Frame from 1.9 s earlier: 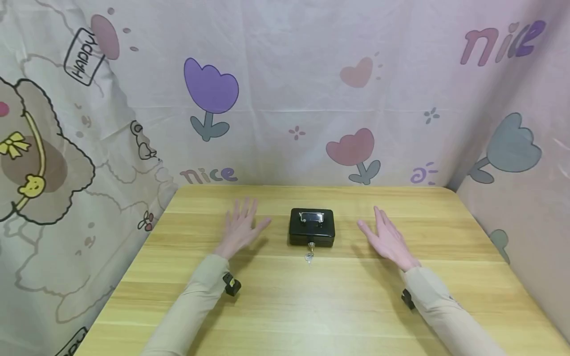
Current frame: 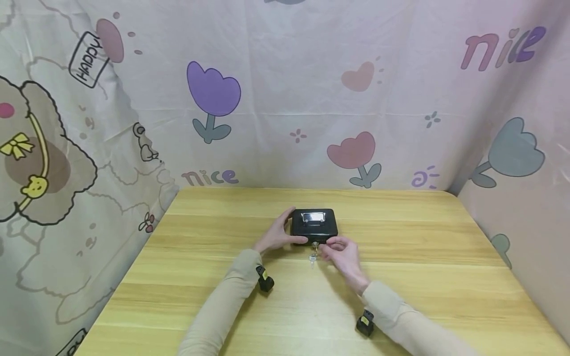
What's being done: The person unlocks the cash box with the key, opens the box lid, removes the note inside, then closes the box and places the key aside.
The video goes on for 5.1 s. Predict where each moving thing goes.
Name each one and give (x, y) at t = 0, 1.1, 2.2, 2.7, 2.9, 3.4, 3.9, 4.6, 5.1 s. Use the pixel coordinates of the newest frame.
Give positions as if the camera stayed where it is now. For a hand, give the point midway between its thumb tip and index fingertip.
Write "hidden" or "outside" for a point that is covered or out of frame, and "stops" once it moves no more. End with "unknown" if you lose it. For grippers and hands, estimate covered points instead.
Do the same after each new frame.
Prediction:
right hand: (318, 248) (313, 251) (328, 233) (327, 226) (328, 226) (329, 226) (329, 223) (329, 216) (331, 210)

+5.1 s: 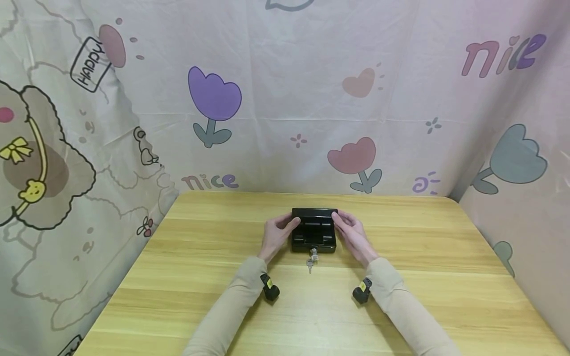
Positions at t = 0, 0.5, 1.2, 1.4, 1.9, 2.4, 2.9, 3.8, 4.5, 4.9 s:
left hand: (292, 217) (288, 214) (288, 214) (288, 214) (289, 221) (293, 232) (296, 234) stops
right hand: (331, 215) (332, 211) (331, 213) (331, 213) (331, 213) (324, 219) (314, 224) (305, 235) stops

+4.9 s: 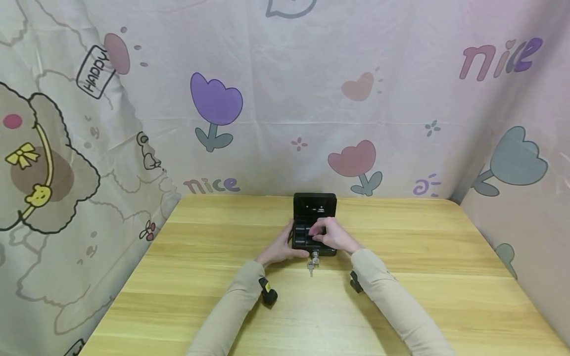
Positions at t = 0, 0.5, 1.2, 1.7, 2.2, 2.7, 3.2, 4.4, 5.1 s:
black coin tray: (313, 234) (316, 226) (344, 219) (363, 222) (360, 225) stops
right hand: (307, 238) (312, 232) (341, 225) (361, 228) (358, 231) (357, 232) (356, 231) (303, 232) (302, 235)

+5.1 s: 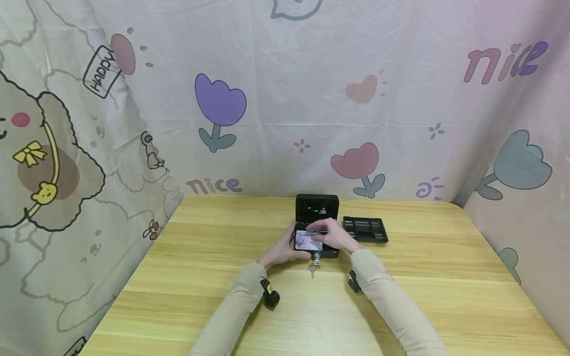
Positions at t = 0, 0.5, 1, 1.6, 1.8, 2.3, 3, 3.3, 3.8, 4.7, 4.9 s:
folded purple banknote: (309, 240) (309, 240) (309, 239) (311, 240) (312, 240) (316, 233) (333, 242) (343, 246) (357, 255) (359, 264) (359, 266)
right hand: (304, 236) (304, 236) (304, 233) (304, 233) (306, 230) (311, 223) (327, 233) (338, 236) (351, 246) (353, 256) (353, 259)

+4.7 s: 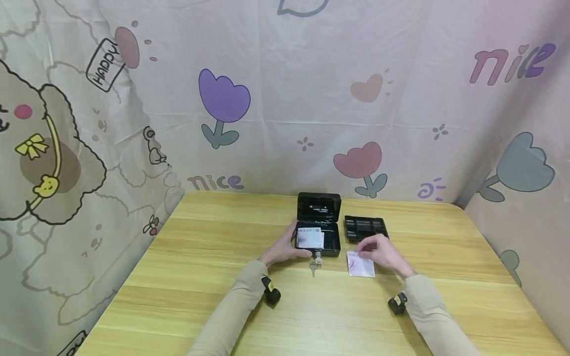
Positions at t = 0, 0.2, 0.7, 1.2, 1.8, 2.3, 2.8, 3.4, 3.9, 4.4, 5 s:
right hand: (355, 256) (354, 258) (355, 259) (354, 259) (351, 253) (337, 240) (311, 234) (304, 234) stops

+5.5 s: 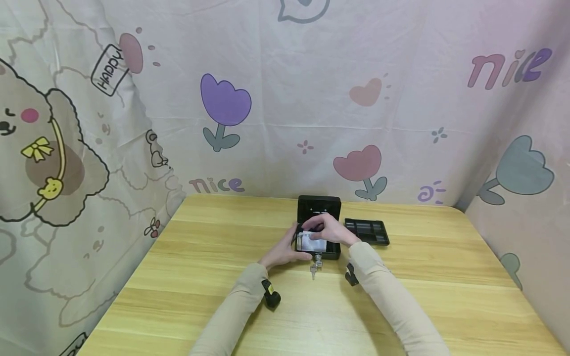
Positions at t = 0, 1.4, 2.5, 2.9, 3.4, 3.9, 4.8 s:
folded pale blue banknote: (313, 240) (315, 235) (344, 243) (363, 247) (386, 251) (396, 261) (396, 267)
right hand: (301, 235) (306, 226) (339, 232) (356, 237) (379, 241) (388, 252) (388, 258)

